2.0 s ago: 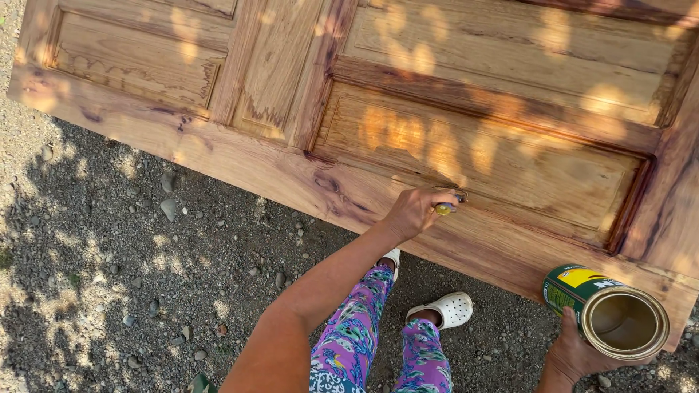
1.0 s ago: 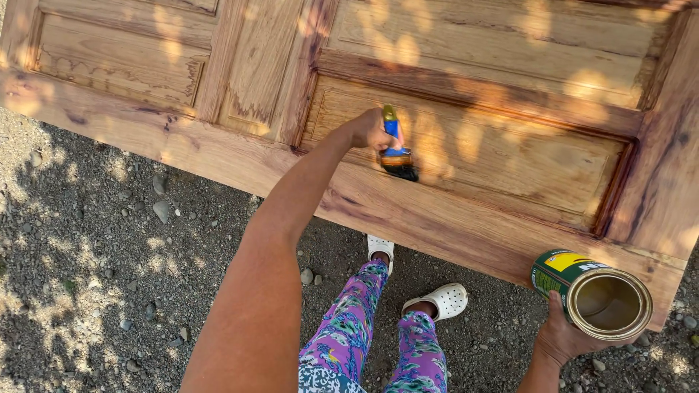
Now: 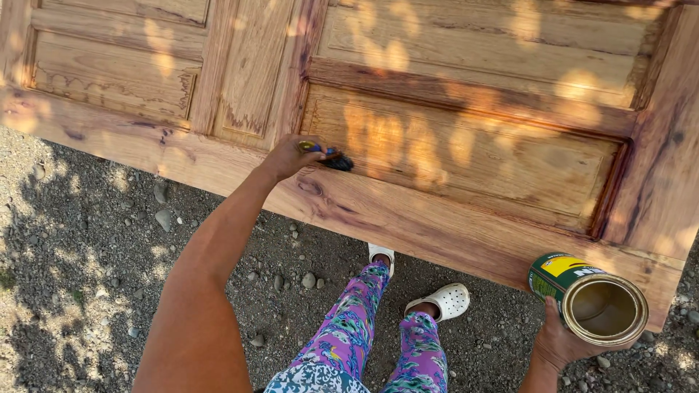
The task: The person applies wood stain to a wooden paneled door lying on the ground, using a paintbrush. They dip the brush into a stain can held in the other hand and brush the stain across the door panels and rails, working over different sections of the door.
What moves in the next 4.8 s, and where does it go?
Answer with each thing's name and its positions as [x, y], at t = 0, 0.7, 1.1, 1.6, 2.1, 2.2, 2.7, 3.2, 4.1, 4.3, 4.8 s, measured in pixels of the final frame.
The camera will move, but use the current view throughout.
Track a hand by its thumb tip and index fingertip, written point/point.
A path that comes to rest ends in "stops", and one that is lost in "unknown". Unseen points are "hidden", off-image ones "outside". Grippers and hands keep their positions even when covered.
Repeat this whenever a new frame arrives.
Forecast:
blue and yellow handled paintbrush: [325, 156] [405, 197] [301, 160] [387, 189] [422, 196] [478, 216] [307, 155] [490, 202] [471, 172] [510, 210] [552, 345]
green and yellow wood stain can: [590, 299] [588, 301] [589, 296] [583, 298] [575, 292] [576, 292] [579, 295] [579, 295] [570, 285] [577, 283] [558, 302]
left hand: [326, 159]/[327, 155] [400, 207]/[407, 202] [310, 175]/[310, 165] [378, 200]/[387, 192] [428, 207]/[429, 204] [476, 227]/[479, 221] [316, 170]/[320, 162] [484, 207]/[488, 203] [479, 176]/[475, 173] [524, 214]/[519, 206] [563, 356]/[559, 339]
right hand: [548, 295]/[632, 324] [546, 296]/[634, 326] [548, 299]/[633, 326] [543, 296]/[627, 325] [535, 287]/[618, 314] [534, 286]/[618, 314] [536, 288]/[621, 319] [536, 287]/[619, 315] [523, 280]/[615, 305] [526, 282]/[622, 294] [512, 307]/[615, 308]

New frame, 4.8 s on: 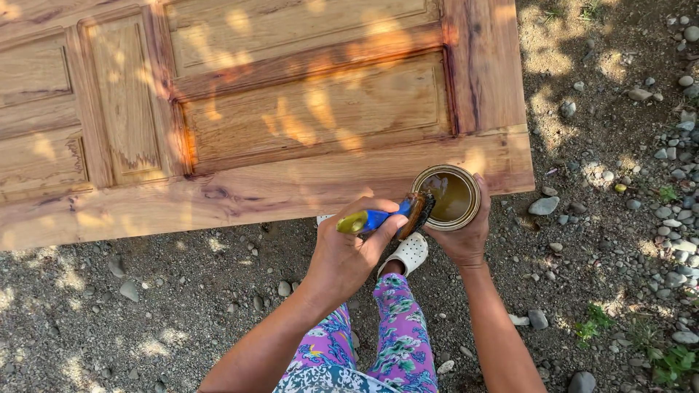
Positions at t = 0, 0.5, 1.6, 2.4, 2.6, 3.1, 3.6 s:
blue and yellow handled paintbrush: [391, 216] [419, 212] [451, 204] [398, 193] [387, 193] [389, 193] [373, 188]
green and yellow wood stain can: [446, 198] [448, 198] [451, 197] [470, 190] [477, 191] [479, 190] [500, 176]
left hand: [401, 221]/[396, 209] [429, 216]/[425, 205] [459, 213]/[455, 198] [384, 187]/[388, 184] [372, 184]/[377, 183] [366, 187]/[371, 185] [361, 184]/[363, 183]
right hand: [419, 221]/[482, 180] [419, 224]/[484, 183] [429, 216]/[486, 182] [436, 209]/[495, 176] [440, 212]/[510, 180] [441, 212]/[511, 181] [465, 195]/[538, 170]

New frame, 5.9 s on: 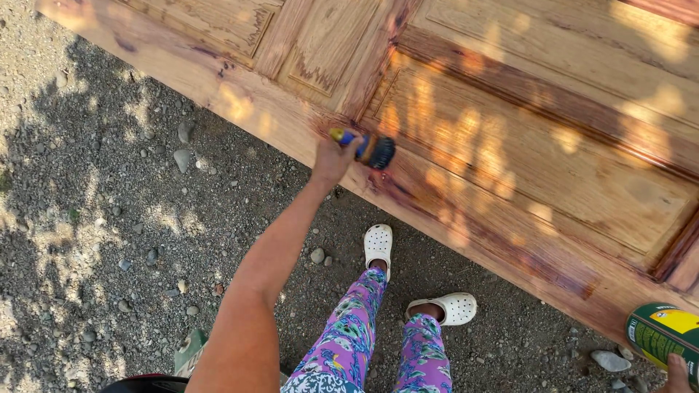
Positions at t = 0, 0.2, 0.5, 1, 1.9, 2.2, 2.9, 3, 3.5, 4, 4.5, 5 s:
blue and yellow handled paintbrush: [364, 146] [288, 111] [456, 213] [309, 146] [256, 126] [378, 195] [310, 159] [362, 193] [305, 161] [471, 261] [302, 119] [512, 258]
left hand: [361, 142]/[361, 141] [302, 111]/[299, 110] [469, 230]/[467, 224] [311, 142]/[307, 142] [270, 125]/[271, 124] [383, 214]/[386, 207] [320, 172]/[320, 166] [369, 213]/[371, 204] [308, 162]/[307, 159] [466, 267]/[469, 259] [311, 116]/[308, 116] [504, 259]/[506, 254]

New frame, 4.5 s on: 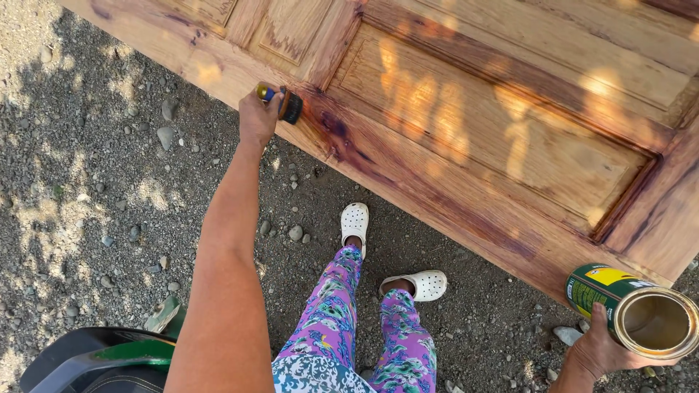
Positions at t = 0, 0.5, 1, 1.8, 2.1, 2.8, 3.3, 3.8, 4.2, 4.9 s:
blue and yellow handled paintbrush: [280, 102] [483, 236] [314, 74] [413, 107] [370, 89] [484, 133] [364, 86] [535, 150] [382, 99] outside
green and yellow wood stain can: [633, 310] [632, 313] [639, 314] [644, 298] [635, 289] [627, 282] [637, 284] [643, 278] [641, 288] [675, 289]
left hand: [288, 98]/[286, 99] [475, 237]/[477, 232] [323, 80]/[320, 79] [411, 110]/[416, 103] [370, 87]/[374, 78] [485, 131]/[488, 129] [373, 90]/[377, 78] [538, 154]/[540, 149] [393, 100]/[392, 96] outside
right hand: [591, 303]/[680, 341] [599, 309]/[671, 328] [595, 305]/[685, 344] [599, 295]/[690, 324] [605, 291]/[670, 305] [604, 288]/[636, 291] [596, 286]/[678, 306] [597, 278]/[690, 308] [593, 283]/[680, 313] [621, 277]/outside

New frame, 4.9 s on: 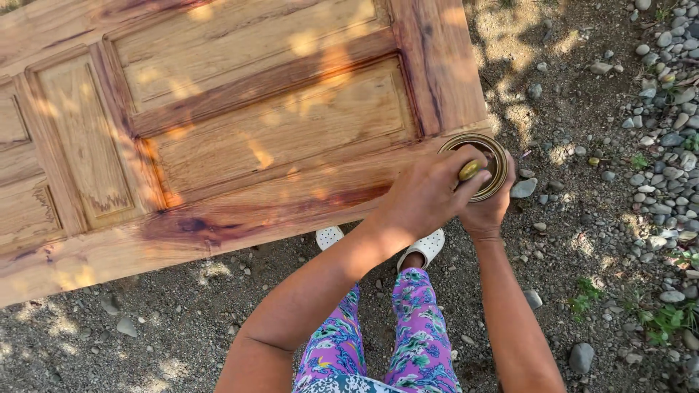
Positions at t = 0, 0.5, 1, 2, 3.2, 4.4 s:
blue and yellow handled paintbrush: [467, 171] [479, 175] [475, 184] [420, 196] [358, 148] [413, 137]
green and yellow wood stain can: [477, 166] [478, 175] [476, 177] [473, 170] [437, 117] [448, 47]
left hand: [488, 178]/[480, 165] [488, 183]/[482, 169] [483, 195]/[479, 182] [420, 199]/[417, 191] [355, 144]/[354, 139] [399, 144]/[393, 140]
right hand: [445, 184]/[502, 152] [452, 192]/[512, 158] [452, 194]/[513, 160] [442, 201]/[505, 154] [413, 159]/[465, 75] [473, 114]/outside

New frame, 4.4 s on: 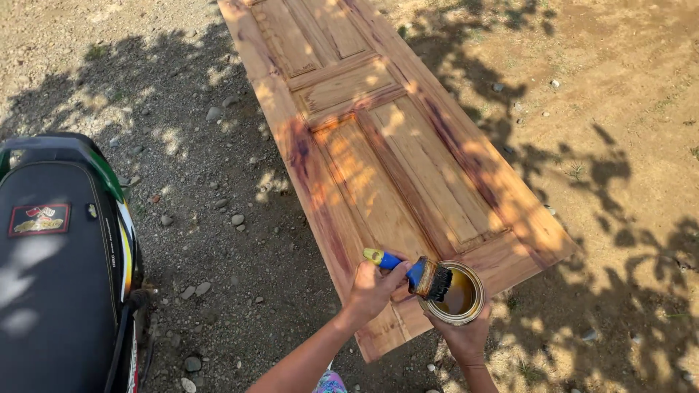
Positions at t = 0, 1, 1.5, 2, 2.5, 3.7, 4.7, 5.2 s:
blue and yellow handled paintbrush: [411, 273] [395, 239] [350, 242] [347, 217] [378, 279] [403, 310] [371, 307] [329, 206]
green and yellow wood stain can: [453, 294] [437, 265] [452, 256] [455, 260] [459, 268] [464, 271] [461, 280] [463, 265]
left hand: [407, 266]/[408, 266] [390, 232]/[388, 225] [350, 238]/[346, 230] [348, 213]/[343, 206] [378, 282]/[383, 277] [409, 317]/[403, 307] [375, 311]/[367, 306] [333, 209]/[326, 205]
right hand: [425, 314]/[472, 283] [421, 274]/[450, 254] [446, 263]/[456, 247] [449, 267]/[462, 253] [451, 274]/[467, 258] [455, 278]/[476, 263] [454, 282]/[467, 270] [461, 269]/[467, 257]

